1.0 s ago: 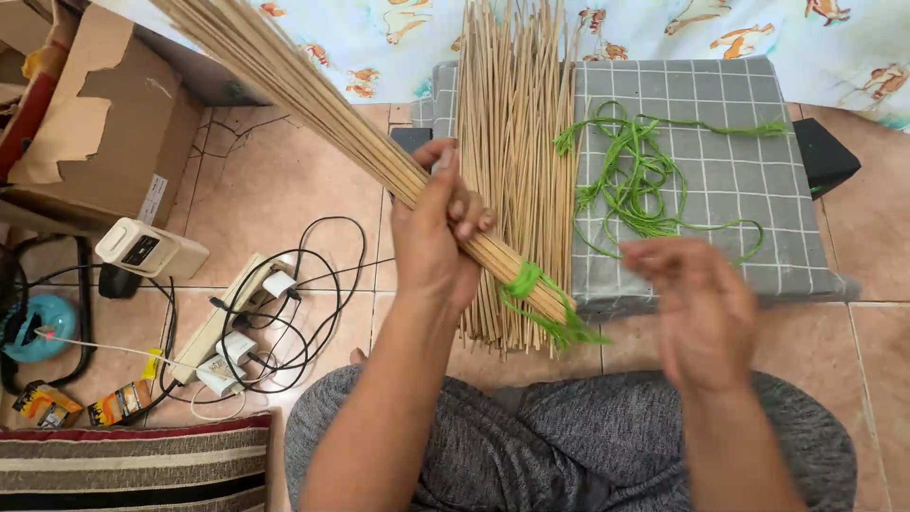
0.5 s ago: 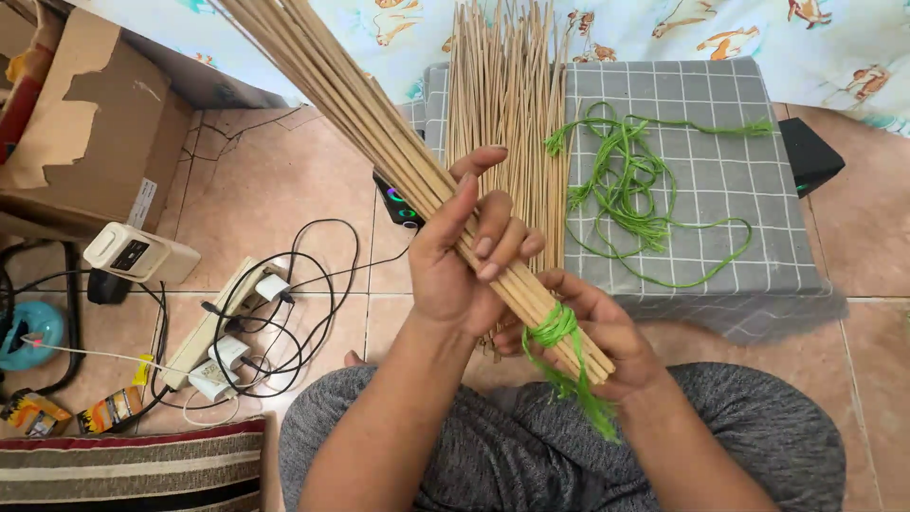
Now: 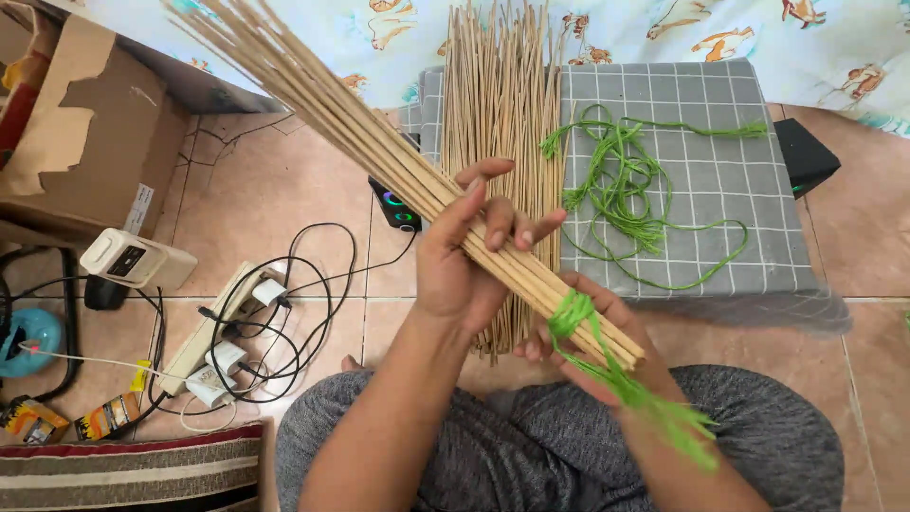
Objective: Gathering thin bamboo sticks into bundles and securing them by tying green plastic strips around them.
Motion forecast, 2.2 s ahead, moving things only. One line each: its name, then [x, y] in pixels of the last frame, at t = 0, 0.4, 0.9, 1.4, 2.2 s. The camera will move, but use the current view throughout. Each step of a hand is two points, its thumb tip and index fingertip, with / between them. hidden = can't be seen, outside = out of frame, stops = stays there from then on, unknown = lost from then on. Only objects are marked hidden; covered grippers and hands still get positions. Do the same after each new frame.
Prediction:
bundle of thin bamboo sticks: [412, 178] [352, 155] [294, 202] [272, 202] [317, 185]
green plastic strip: [597, 348] [559, 300] [571, 254] [553, 256] [591, 286]
left hand: [475, 185]/[501, 161] [440, 166]/[456, 149] [374, 174]/[377, 163] [336, 168]/[340, 156] [392, 171]/[401, 164]
right hand: [583, 323]/[550, 281] [603, 322]/[587, 305] [702, 264]/[695, 260] outside [612, 311]/[597, 285]

